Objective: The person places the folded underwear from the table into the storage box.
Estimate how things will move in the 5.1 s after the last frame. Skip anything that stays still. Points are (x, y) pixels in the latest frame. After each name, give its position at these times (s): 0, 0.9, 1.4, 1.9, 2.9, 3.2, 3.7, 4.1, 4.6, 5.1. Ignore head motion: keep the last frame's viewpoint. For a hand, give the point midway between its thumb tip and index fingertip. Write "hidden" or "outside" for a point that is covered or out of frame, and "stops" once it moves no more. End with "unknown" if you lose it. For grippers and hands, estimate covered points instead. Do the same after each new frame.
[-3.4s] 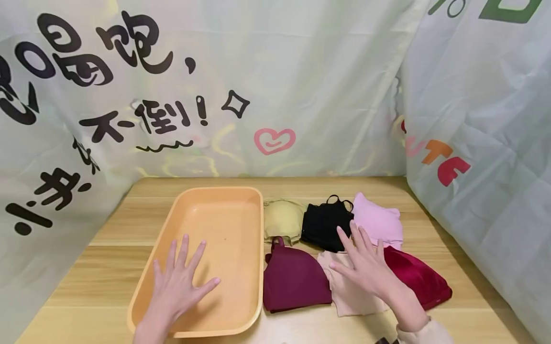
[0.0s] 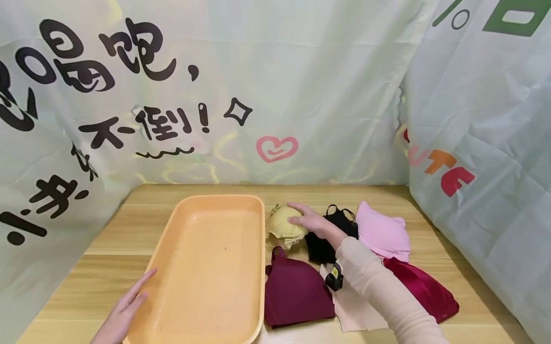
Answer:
folded yellow bra: (288, 226) (287, 207) (282, 203) (267, 205) (251, 220) (247, 222) (244, 225) (242, 226) (241, 227) (237, 229)
left hand: (154, 282) (154, 282) (154, 282) (157, 281) (167, 265) stops
right hand: (292, 211) (301, 192) (297, 187) (282, 189) (261, 204) (256, 207) (251, 211) (250, 213) stops

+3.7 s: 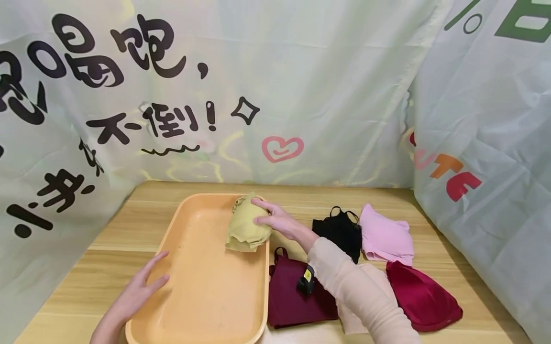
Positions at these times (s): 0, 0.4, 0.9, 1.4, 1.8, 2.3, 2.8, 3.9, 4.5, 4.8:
folded yellow bra: (249, 225) (247, 226) (246, 226) (242, 228) (237, 237) stops
right hand: (256, 210) (255, 213) (253, 213) (253, 215) (253, 217) (262, 214) (269, 218) (281, 239) (288, 252) (290, 255)

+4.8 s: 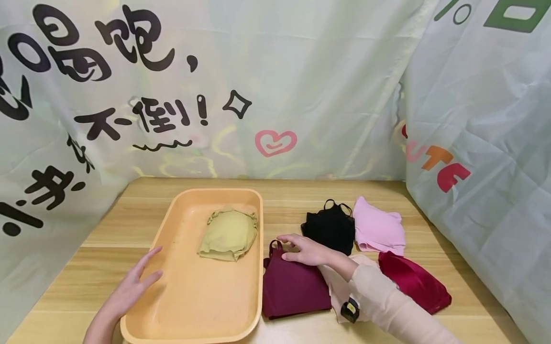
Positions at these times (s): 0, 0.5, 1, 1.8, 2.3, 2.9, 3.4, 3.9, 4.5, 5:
folded plum purple bra: (294, 285) (294, 285) (293, 284) (294, 283) (295, 281) (297, 281) (299, 281) (303, 276) (297, 268) (284, 265)
right hand: (284, 248) (290, 255) (296, 269) (297, 267) (293, 265) (294, 266) (299, 265) (306, 258) (303, 248) (291, 246)

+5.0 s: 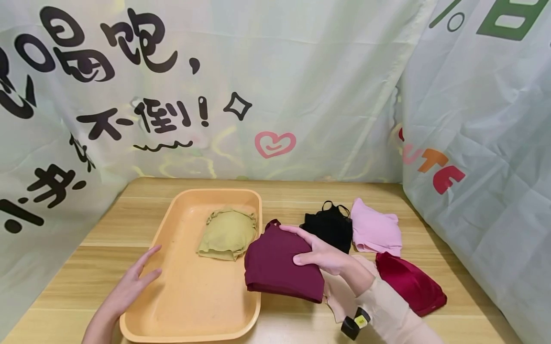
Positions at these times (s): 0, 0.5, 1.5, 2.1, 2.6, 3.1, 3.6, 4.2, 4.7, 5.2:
folded plum purple bra: (282, 264) (269, 266) (226, 275) (213, 283) (214, 296) stops
right hand: (290, 245) (276, 246) (232, 256) (216, 265) (213, 280) (225, 277) (245, 269) (264, 264) (281, 260) (293, 261)

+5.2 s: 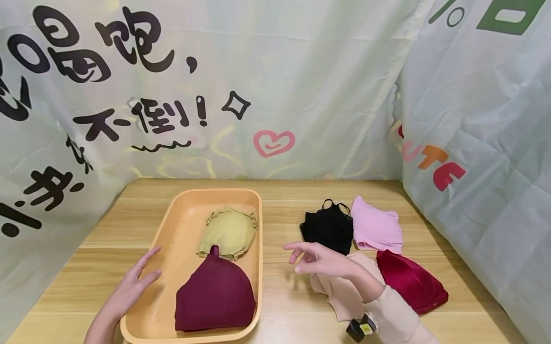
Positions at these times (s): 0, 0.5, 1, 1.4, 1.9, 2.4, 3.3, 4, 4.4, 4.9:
folded pale peach bra: (351, 286) (351, 286) (351, 286) (351, 286) (351, 286) (351, 286) (350, 286) (349, 288) (345, 285) (338, 278)
right hand: (294, 260) (306, 261) (317, 261) (330, 261) (342, 261) (351, 261) (357, 265) (351, 270) (347, 266) (339, 255)

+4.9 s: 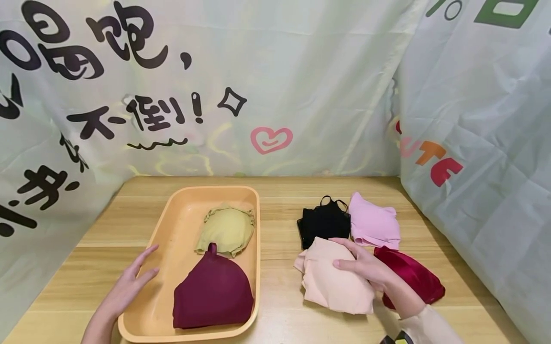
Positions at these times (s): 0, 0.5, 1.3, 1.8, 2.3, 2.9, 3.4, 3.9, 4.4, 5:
folded pale peach bra: (335, 275) (323, 266) (310, 259) (292, 254) (278, 253) (261, 256) (243, 263) (228, 272) (216, 284) (215, 291)
right hand: (336, 252) (324, 243) (312, 237) (294, 230) (280, 230) (263, 234) (245, 242) (225, 251) (212, 266) (212, 275)

